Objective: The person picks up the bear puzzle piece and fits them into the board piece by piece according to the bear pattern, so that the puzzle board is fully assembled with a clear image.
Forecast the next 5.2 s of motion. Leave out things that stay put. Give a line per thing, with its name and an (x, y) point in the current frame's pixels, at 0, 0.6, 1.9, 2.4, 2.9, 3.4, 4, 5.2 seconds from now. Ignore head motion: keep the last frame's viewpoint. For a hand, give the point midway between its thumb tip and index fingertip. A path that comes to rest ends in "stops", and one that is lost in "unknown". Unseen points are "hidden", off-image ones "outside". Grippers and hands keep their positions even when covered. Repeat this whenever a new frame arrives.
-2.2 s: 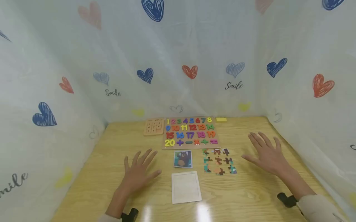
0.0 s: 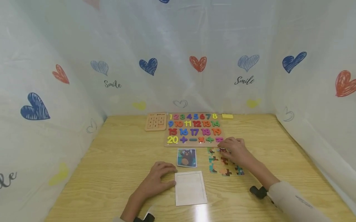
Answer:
green and brown corner puzzle piece: (211, 150) (211, 150) (210, 150) (211, 151) (206, 158) (201, 163) (196, 168) (185, 176)
right hand: (218, 151) (211, 155) (212, 153) (211, 155) (206, 162) (200, 166) (196, 170) (185, 179)

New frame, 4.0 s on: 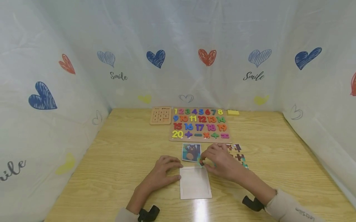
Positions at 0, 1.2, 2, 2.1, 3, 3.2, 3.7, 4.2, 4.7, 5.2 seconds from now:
green and brown corner puzzle piece: (201, 163) (190, 171) (187, 173) stops
right hand: (202, 166) (190, 174) (186, 175) (186, 175) (189, 174) (198, 169) (219, 154) (228, 149) stops

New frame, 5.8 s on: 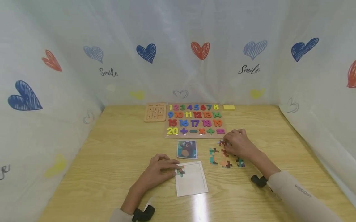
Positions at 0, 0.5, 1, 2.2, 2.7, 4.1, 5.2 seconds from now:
bear face puzzle piece: (222, 143) (220, 144) (216, 148) (200, 162) (194, 165) (187, 168) (188, 168)
left hand: (176, 173) (176, 173) (176, 173) (176, 171) (176, 171) (176, 171) (184, 173)
right hand: (225, 145) (222, 146) (219, 149) (201, 166) (195, 169) (188, 169) (187, 170)

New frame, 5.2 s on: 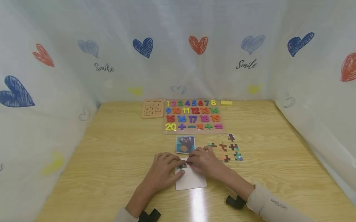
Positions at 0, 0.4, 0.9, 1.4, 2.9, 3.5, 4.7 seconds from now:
right hand: (186, 166) (192, 164) (204, 153) (215, 145) (232, 137) stops

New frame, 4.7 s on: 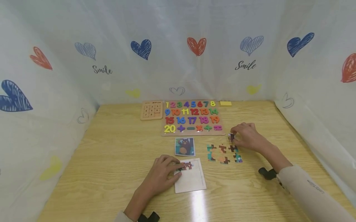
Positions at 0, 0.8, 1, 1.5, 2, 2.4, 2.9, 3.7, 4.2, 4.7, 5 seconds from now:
dark purple corner puzzle piece: (231, 137) (229, 139) (229, 140) (227, 143) (224, 146) (221, 149) (216, 151) (209, 156) (205, 159) (202, 161) (200, 162)
right hand: (232, 138) (229, 140) (230, 141) (227, 144) (224, 148) (221, 150) (216, 153) (209, 157) (204, 160) (201, 162) (200, 163)

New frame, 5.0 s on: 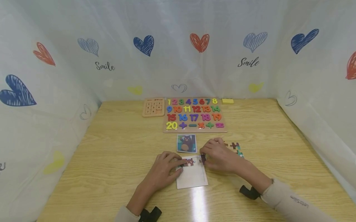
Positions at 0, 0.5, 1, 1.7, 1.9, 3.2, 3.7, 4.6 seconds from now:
left hand: (182, 167) (183, 167) (183, 167) (183, 168) (185, 167) (193, 168) (193, 168) (187, 167)
right hand: (202, 160) (200, 160) (198, 161) (196, 163) (196, 164) (212, 151) (215, 146) (213, 147)

